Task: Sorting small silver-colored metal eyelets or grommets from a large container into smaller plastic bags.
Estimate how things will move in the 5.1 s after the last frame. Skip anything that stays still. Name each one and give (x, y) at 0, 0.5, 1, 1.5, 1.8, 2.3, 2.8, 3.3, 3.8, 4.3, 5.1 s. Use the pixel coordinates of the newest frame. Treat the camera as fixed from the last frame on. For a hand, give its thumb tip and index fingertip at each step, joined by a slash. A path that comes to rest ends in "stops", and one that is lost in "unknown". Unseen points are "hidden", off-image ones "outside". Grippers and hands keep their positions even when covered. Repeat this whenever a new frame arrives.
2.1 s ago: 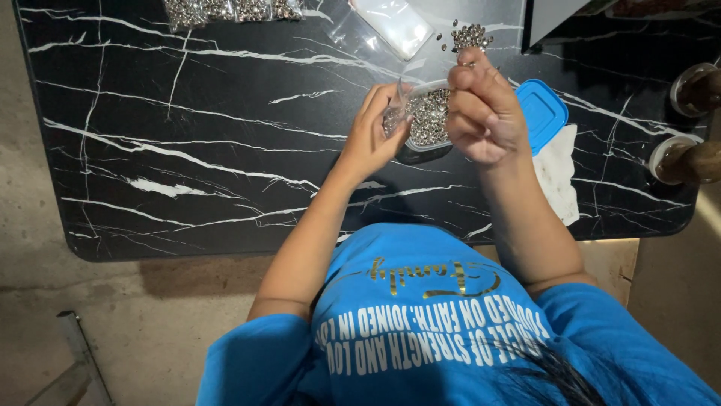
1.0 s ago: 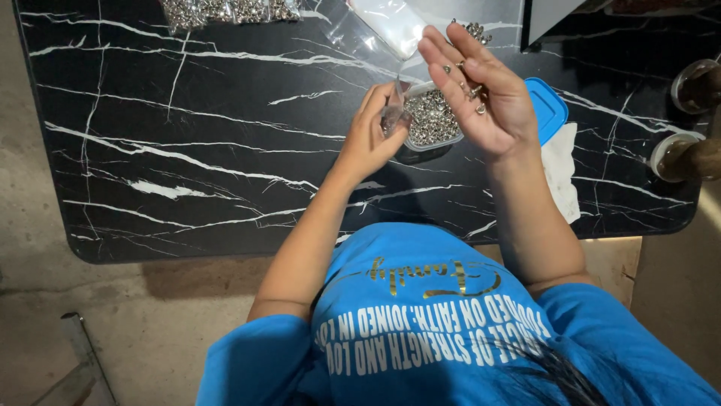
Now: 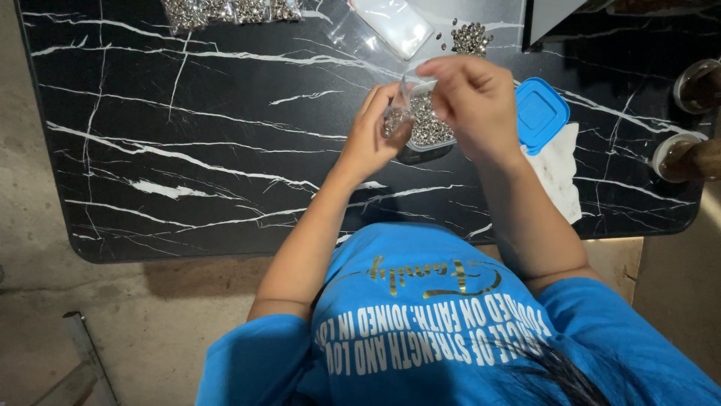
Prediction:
handful of silver eyelets: (462, 75) (460, 67) (460, 64) (445, 73) (445, 72) (445, 65) (456, 70) (465, 74) (454, 103) (461, 59) (446, 78)
right hand: (438, 71)/(426, 73) (466, 63)/(456, 37) (472, 48)/(456, 47) (452, 69)/(438, 55) (456, 63)/(443, 62) (457, 63)/(438, 53) (431, 87)/(417, 76) (482, 44)/(466, 49) (437, 81)/(422, 66) (469, 73)/(470, 41) (459, 56)/(445, 51)

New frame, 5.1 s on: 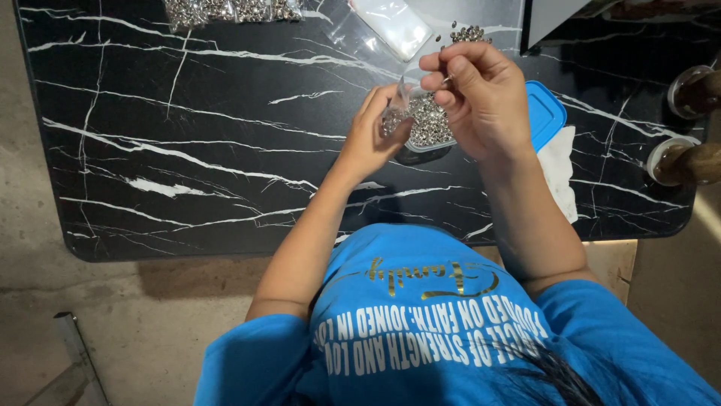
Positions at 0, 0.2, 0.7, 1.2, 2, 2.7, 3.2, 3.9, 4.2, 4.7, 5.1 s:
left hand: (415, 127)/(410, 90) (416, 123)/(408, 90) (415, 121)/(408, 91) (411, 124)/(407, 90) (412, 124)/(406, 87) (405, 125)/(404, 90) (415, 123)/(410, 93) (410, 122)/(408, 94) (408, 122)/(398, 110) (404, 117)/(400, 91) (402, 117)/(399, 90)
right hand: (462, 58)/(449, 53) (450, 57)/(435, 49) (451, 70)/(439, 40) (477, 76)/(469, 43) (499, 27)/outside (493, 41)/(466, 18) (421, 92)/(418, 63) (514, 44)/(517, 32) (490, 37)/(496, 37) (411, 130)/(411, 107) (412, 124)/(417, 116)

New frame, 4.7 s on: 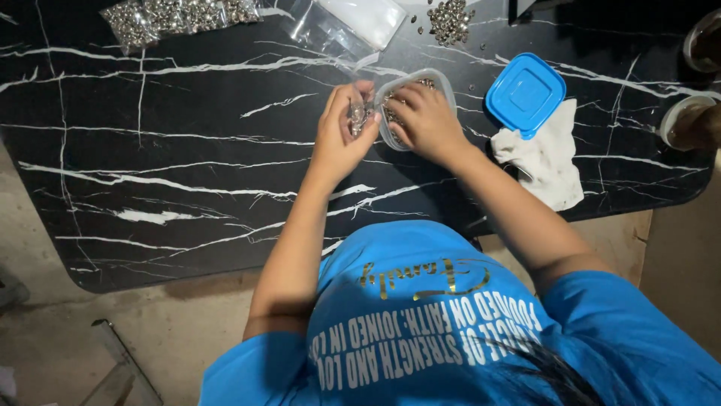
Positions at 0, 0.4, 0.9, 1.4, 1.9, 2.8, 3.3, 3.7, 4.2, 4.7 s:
handful of silver eyelets: hidden hidden hidden (452, 58) (438, 71) (436, 78) (444, 77) (443, 79) (427, 83) (419, 78)
right hand: (392, 126)/(389, 102) (394, 118)/(398, 109) (395, 80)/(408, 90) (467, 7)/(452, 47) (447, 24)/(432, 55) (432, 60)/(417, 61) (444, 51)/(426, 60) (446, 64)/(433, 55) (424, 77)/(414, 70) (396, 92)/(388, 79)

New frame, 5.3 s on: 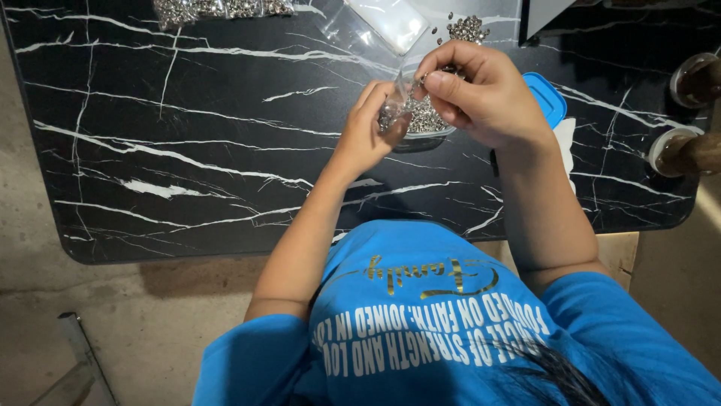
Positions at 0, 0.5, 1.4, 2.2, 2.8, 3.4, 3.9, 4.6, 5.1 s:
handful of silver eyelets: (446, 76) (451, 75) (473, 54) (472, 69) (466, 76) (467, 70) (466, 67) (467, 75) (463, 70)
right hand: (433, 80)/(422, 76) (433, 78)/(420, 81) (454, 56)/(450, 50) (473, 46)/(450, 40) (462, 57)/(443, 47) (435, 70)/(423, 63) (455, 61)/(452, 62) (470, 48)/(455, 46) (468, 47)/(451, 50)

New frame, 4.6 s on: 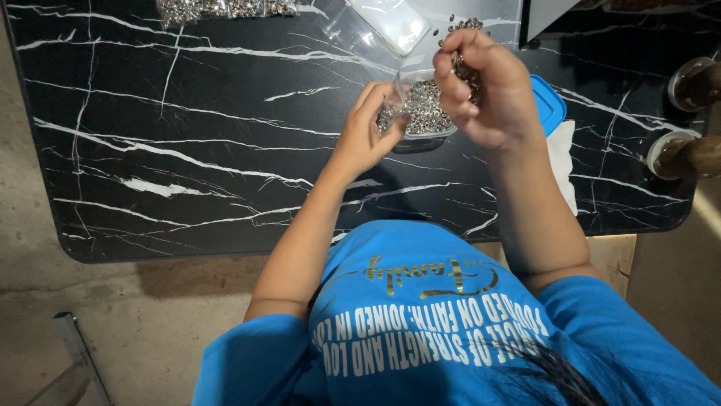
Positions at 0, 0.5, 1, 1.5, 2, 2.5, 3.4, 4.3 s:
handful of silver eyelets: (466, 76) (462, 71) (458, 76) (460, 89) (458, 84) (445, 73) (443, 82) (469, 73)
right hand: (470, 49)/(455, 47) (468, 48)/(451, 51) (464, 57)/(453, 60) (452, 62)/(440, 62) (455, 66)/(440, 58) (437, 78)/(430, 65) (442, 73)/(431, 67) (477, 55)/(459, 55)

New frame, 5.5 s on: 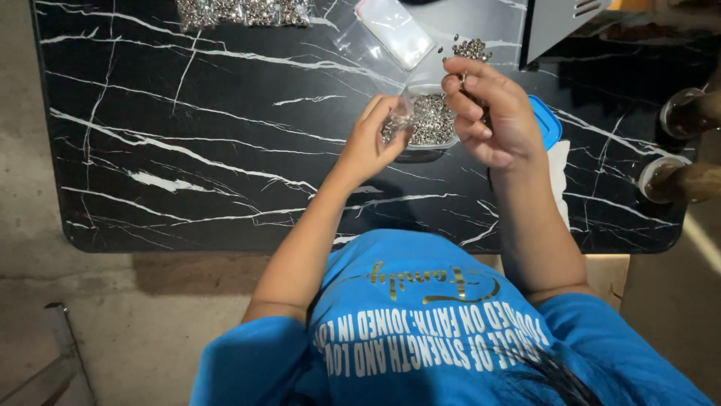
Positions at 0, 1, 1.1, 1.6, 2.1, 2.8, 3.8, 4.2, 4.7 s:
small clear plastic bag of eyelets: (395, 121) (391, 120) (391, 120) (393, 121) (391, 120) (395, 120) (369, 105) (385, 111) (378, 109)
handful of silver eyelets: (473, 94) (456, 103) (456, 106) (450, 108) (456, 104) (464, 105) (438, 84) (441, 88) (453, 88)
left hand: (402, 134)/(404, 105) (406, 130)/(405, 99) (407, 129)/(403, 101) (408, 133)/(404, 101) (405, 131)/(402, 101) (401, 137)/(411, 102) (389, 120)/(382, 84) (398, 123)/(394, 89) (396, 121)/(385, 86)
right hand: (470, 79)/(453, 66) (454, 87)/(439, 79) (450, 95)/(440, 83) (444, 93)/(431, 88) (427, 100)/(408, 80) (440, 92)/(426, 90) (433, 80)/(423, 69) (406, 86)/(401, 83) (449, 82)/(445, 62)

